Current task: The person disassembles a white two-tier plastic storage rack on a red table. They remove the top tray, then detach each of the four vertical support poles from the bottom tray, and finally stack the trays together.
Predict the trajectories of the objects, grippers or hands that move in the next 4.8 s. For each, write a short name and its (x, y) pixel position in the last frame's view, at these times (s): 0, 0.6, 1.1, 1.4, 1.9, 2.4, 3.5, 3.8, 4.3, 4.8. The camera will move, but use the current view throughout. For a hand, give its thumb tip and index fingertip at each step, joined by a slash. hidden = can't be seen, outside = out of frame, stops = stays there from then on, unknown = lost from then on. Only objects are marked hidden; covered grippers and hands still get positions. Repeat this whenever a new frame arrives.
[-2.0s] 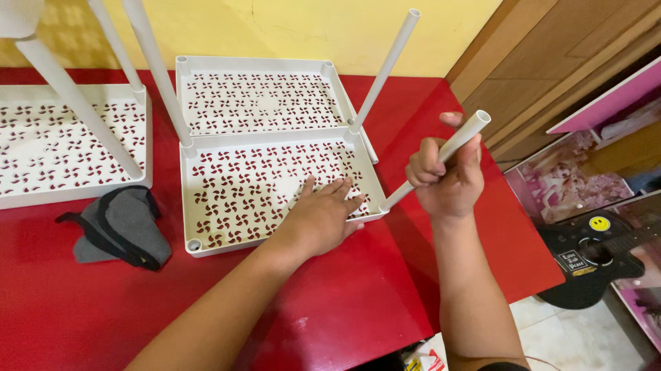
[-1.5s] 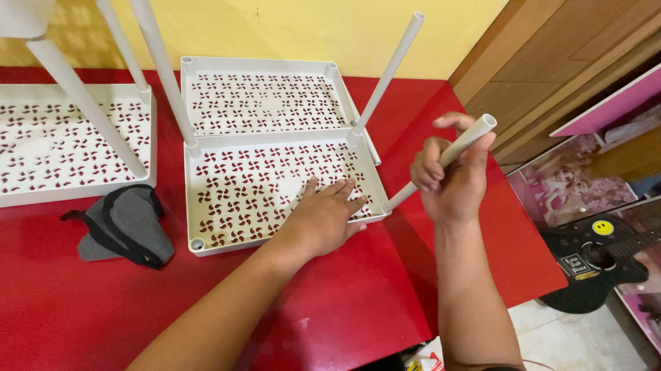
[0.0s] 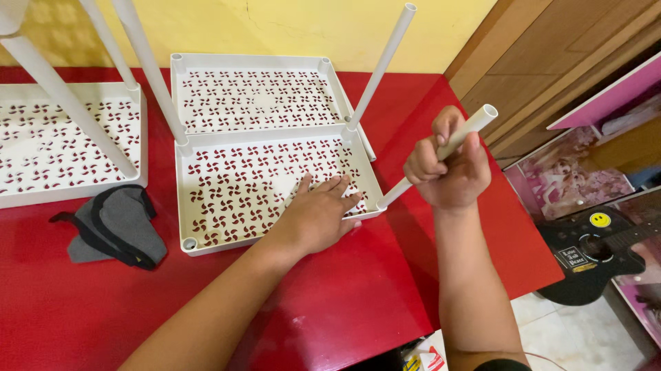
right hand: (482, 133)/(446, 142) (466, 133)/(456, 131) (481, 132)/(446, 133) (485, 118)/(439, 124) (455, 140)/(432, 132) (413, 153)/(414, 160) (411, 168)/(418, 165) (417, 174)/(419, 172) (403, 194)/(409, 179) (380, 206)/(393, 194)

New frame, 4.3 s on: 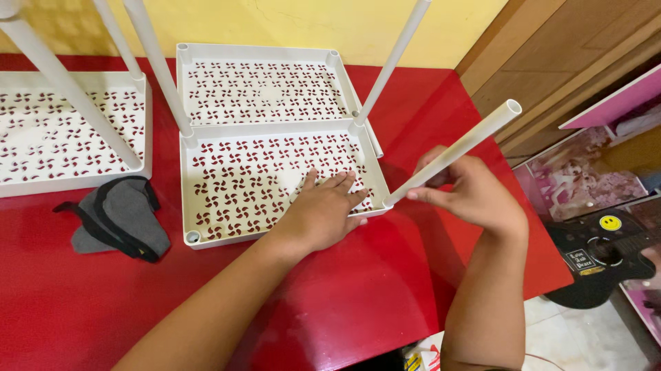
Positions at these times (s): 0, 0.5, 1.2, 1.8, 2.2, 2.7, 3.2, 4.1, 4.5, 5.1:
white plastic support pole: (451, 155) (451, 154) (463, 165) (483, 148) (443, 98) (377, 119) (379, 134) (371, 116) (367, 112) (363, 104)
right hand: (412, 193)/(419, 177) (388, 204)/(402, 192) (395, 206)/(400, 196) (411, 191)/(416, 180) (406, 150)/(410, 134) (388, 154)/(395, 143) (397, 191)/(393, 150) (386, 169)/(384, 149) (382, 165)/(382, 146) (378, 159)/(381, 139)

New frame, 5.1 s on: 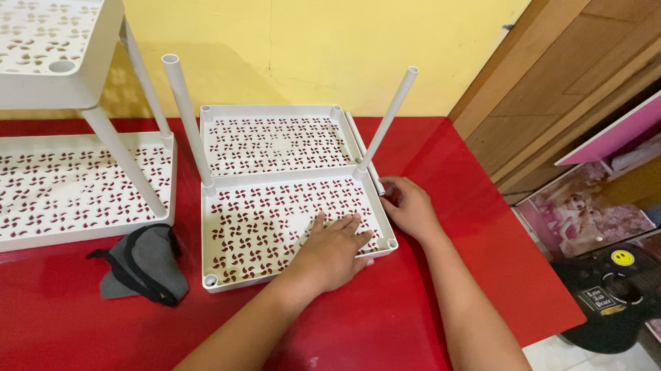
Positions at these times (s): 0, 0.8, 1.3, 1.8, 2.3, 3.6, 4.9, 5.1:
white plastic support pole: (388, 118) (388, 118) (388, 125) (397, 150) (400, 151) (404, 161) stops
white plastic support pole: (190, 122) (190, 122) (184, 134) (178, 136) (183, 132) stops
white perforated plastic tray: (294, 227) (294, 227) (297, 234) (286, 247) stops
left hand: (368, 262)/(368, 234) (369, 262)/(368, 234) (372, 275)/(370, 245) (380, 282)/(360, 272) (366, 250)/(357, 213) (338, 233)/(351, 194) stops
right hand: (380, 199)/(382, 181) (379, 195)/(380, 182) (377, 192)/(379, 172) (362, 200)/(367, 190) (362, 198)/(371, 191) (366, 209)/(372, 191) (365, 206)/(379, 202) (368, 206)/(378, 203)

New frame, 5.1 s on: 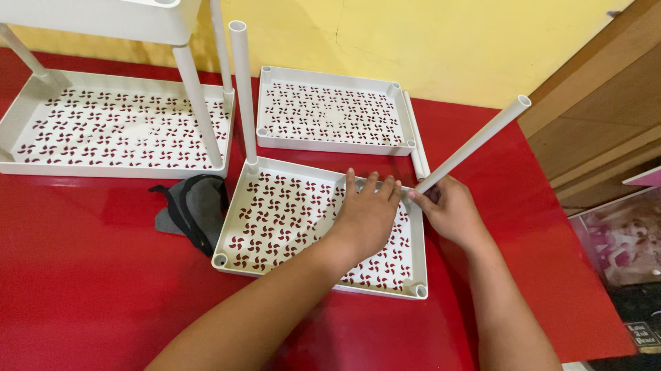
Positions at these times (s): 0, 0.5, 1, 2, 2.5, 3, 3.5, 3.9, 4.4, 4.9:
white plastic support pole: (469, 147) (470, 147) (472, 145) (452, 147) (452, 145) (449, 144) (456, 140) (453, 146) (450, 147) (447, 152)
white plastic support pole: (245, 95) (245, 95) (245, 95) (235, 98) (232, 105) stops
white perforated plastic tray: (325, 226) (325, 226) (325, 226) (316, 227) (314, 239) stops
left hand: (379, 216)/(398, 180) (379, 217)/(397, 181) (377, 216)/(397, 182) (438, 189)/(434, 136) (434, 166)/(437, 160) (438, 167)/(427, 157) (442, 163)/(438, 141) (436, 173)/(442, 162) (439, 173)/(439, 166) (438, 175)/(432, 164)
right hand: (410, 194)/(420, 193) (413, 195)/(420, 179) (414, 186)/(423, 181) (413, 204)/(409, 193) (408, 206)/(404, 193) stops

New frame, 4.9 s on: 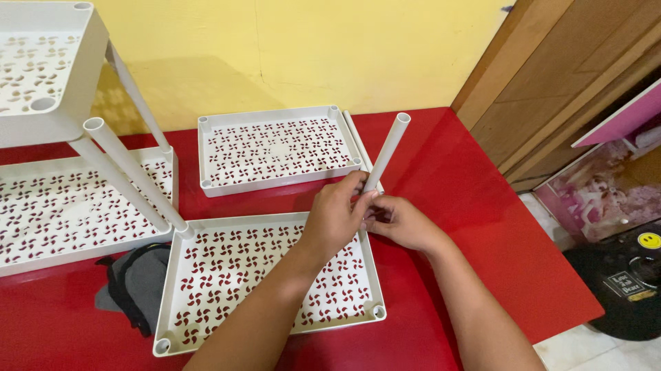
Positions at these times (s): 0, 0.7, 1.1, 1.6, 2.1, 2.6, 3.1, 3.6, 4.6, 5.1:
white plastic support pole: (380, 167) (382, 165) (382, 168) (387, 162) (387, 162) (384, 162) (381, 159) (372, 149) (390, 141) (372, 155)
left hand: (376, 191)/(370, 181) (373, 189)/(374, 173) (378, 190)/(369, 170) (372, 191)/(375, 184) (377, 191)/(370, 179) (376, 195)/(372, 182) (380, 192)/(367, 180) (372, 183)/(369, 167) (363, 210)/(366, 188) (359, 217)/(357, 211)
right hand: (363, 223)/(357, 211) (364, 223)/(359, 212) (364, 223)/(357, 209) (364, 223)/(358, 209) (364, 222)/(362, 210) (365, 222)/(361, 208) (364, 222)/(360, 203) (366, 222)/(360, 198) (395, 186)/(397, 182) (388, 187)/(391, 181)

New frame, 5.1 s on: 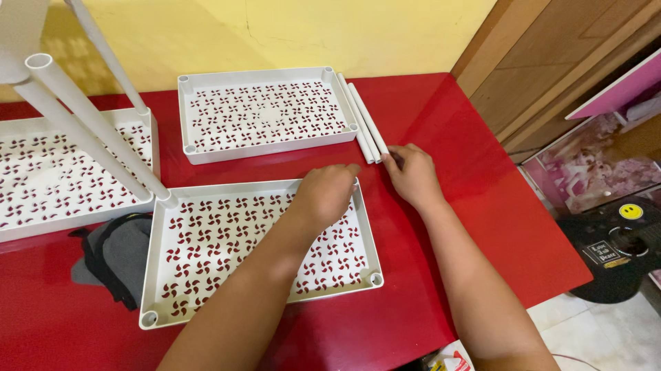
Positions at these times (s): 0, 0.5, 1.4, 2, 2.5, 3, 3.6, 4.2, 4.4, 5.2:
white plastic support pole: (369, 121) (354, 124) stops
white plastic support pole: (103, 130) (101, 124) (145, 119) (188, 135) (191, 131) (196, 129) (198, 130) (199, 128) stops
white perforated plastic tray: (260, 247) (254, 235) (282, 229) (295, 245) (296, 243) (288, 246) (289, 243) (289, 241) (290, 243) (295, 241)
left hand: (353, 185)/(351, 179) (346, 183)/(346, 171) (297, 209)/(305, 177) (167, 189)/(174, 173) (183, 203)/(184, 181) (173, 205)/(181, 181) (190, 203)/(189, 185) (200, 206)/(185, 179) (203, 206)/(187, 183) (203, 205)/(196, 196)
right hand: (384, 156)/(388, 150) (357, 172)/(355, 154) (364, 182)/(349, 166) (306, 187)/(287, 160) (184, 204)/(194, 178) (186, 204)/(194, 176) (191, 201)/(192, 186) (194, 199)/(183, 170) (191, 199)/(195, 171) (199, 196)/(187, 172)

